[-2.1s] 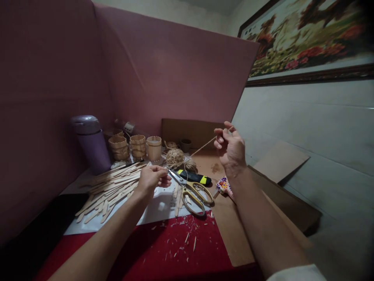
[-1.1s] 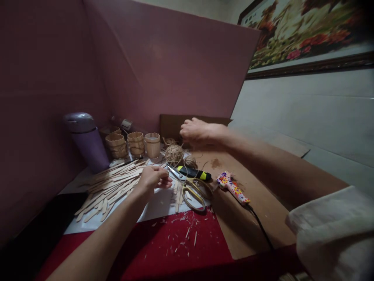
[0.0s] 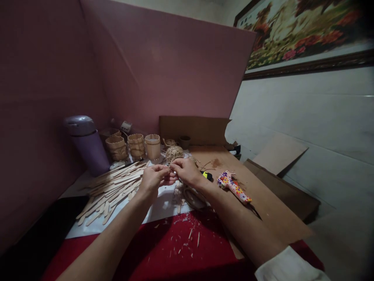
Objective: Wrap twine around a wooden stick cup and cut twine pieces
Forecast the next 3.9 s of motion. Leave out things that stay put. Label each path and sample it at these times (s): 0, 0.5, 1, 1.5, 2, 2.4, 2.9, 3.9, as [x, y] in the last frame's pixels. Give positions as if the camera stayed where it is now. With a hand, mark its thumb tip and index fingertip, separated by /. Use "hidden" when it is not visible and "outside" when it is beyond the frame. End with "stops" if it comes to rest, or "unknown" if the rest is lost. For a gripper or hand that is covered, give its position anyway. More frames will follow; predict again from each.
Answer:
right hand: [171, 165]/[171, 172] [173, 170]/[173, 173] [173, 170]/[176, 174] [173, 171]/[177, 175] [174, 172]/[178, 175] [178, 173]/[176, 175] [175, 174]/[174, 175] [177, 171]/[175, 174]

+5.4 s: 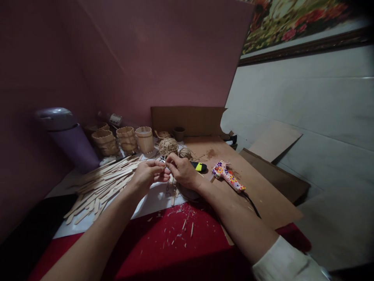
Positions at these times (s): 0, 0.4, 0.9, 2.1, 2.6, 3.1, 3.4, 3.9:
left hand: [166, 170]/[166, 166] [169, 168]/[167, 168] [170, 166]/[166, 168] [168, 177]/[170, 179] [166, 170]/[164, 171] [163, 166]/[163, 166] stops
right hand: [167, 163]/[166, 165] [168, 164]/[166, 165] [168, 164]/[168, 163] [163, 171]/[163, 171] [164, 172]/[169, 169] [172, 168]/[164, 167] [171, 169]/[163, 166] [168, 165]/[168, 159]

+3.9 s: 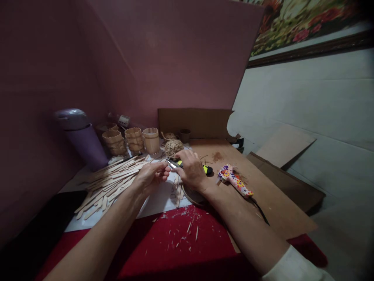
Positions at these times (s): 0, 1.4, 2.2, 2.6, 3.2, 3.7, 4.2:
left hand: [168, 165]/[169, 165] [174, 166]/[174, 168] [175, 167]/[175, 169] [178, 168]/[174, 171] [175, 168]/[172, 172] [170, 169]/[169, 175] [173, 164]/[168, 166]
right hand: [174, 166]/[174, 160] [175, 162]/[176, 165] [175, 162]/[175, 165] [175, 163]/[177, 166] [178, 163]/[176, 164] [173, 165]/[177, 170] [174, 164]/[173, 166]

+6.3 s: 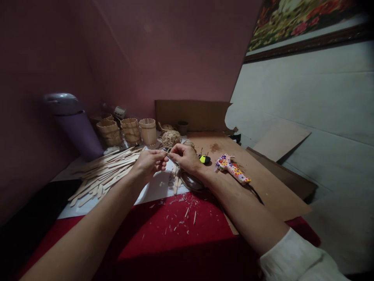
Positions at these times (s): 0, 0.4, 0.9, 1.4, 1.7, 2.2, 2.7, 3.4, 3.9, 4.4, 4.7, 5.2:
piece of jute twine: [168, 157] [170, 158] [167, 156] [168, 156] [168, 156] [171, 157] [170, 158] [172, 156] [168, 154] [167, 155] [167, 152] [177, 143]
left hand: [166, 154]/[168, 156] [169, 155]/[169, 156] [166, 152]/[164, 153] [168, 153]/[166, 154] [170, 156]/[167, 157] [168, 155]/[170, 154] [173, 158]/[169, 158] [172, 159]/[170, 161] [168, 156]/[167, 155] [169, 155]/[167, 155] [168, 154]/[166, 154] [155, 145]/[152, 139]
right hand: [168, 154]/[171, 156] [170, 156]/[171, 159] [167, 158]/[169, 159] [169, 157]/[170, 160] [168, 155]/[169, 157] [172, 152]/[171, 155] [171, 153]/[170, 156] [172, 153]/[172, 153] [176, 157]/[169, 156] [175, 157]/[167, 155] [174, 155]/[167, 151] [186, 144]/[182, 127]

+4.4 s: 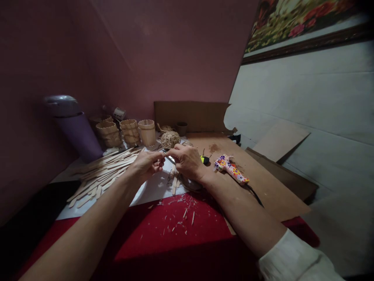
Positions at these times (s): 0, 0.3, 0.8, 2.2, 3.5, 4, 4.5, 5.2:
piece of jute twine: [166, 156] [166, 152] [176, 143] [167, 155] [170, 157] [171, 158] [167, 155] [166, 156]
left hand: [168, 156]/[165, 156] [167, 155]/[165, 155] [154, 146]/[150, 139] [170, 157]/[166, 154] [170, 157]/[168, 161] [171, 160]/[169, 162] [169, 155]/[164, 160] [168, 155]/[164, 158]
right hand: [174, 157]/[166, 156] [173, 155]/[166, 152] [185, 145]/[180, 128] [165, 152]/[171, 156] [171, 152]/[172, 157] [171, 152]/[172, 157] [170, 151]/[168, 152] [167, 155]/[167, 160]

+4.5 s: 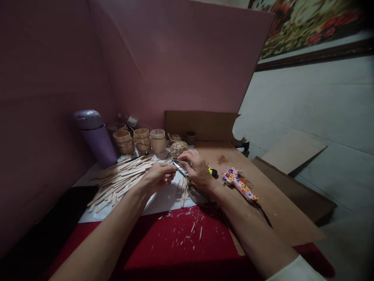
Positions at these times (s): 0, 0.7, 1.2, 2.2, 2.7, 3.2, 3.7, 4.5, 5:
piece of jute twine: [178, 167] [177, 168] [179, 168] [189, 161] [182, 171] [183, 169] [179, 169] [178, 166] [186, 161]
left hand: [180, 168]/[175, 172] [179, 167]/[175, 169] [180, 169]/[179, 169] [166, 159]/[159, 162] [183, 172]/[178, 176] [181, 170]/[176, 174] [181, 170]/[174, 175] [177, 166]/[174, 169] [170, 161]/[162, 163]
right hand: [181, 163]/[179, 164] [178, 167]/[177, 172] [180, 164]/[180, 168] [206, 155]/[209, 144] [181, 165]/[179, 169] [184, 167]/[185, 168] [180, 169]/[180, 170] [185, 170]/[175, 166] [193, 156]/[190, 159]

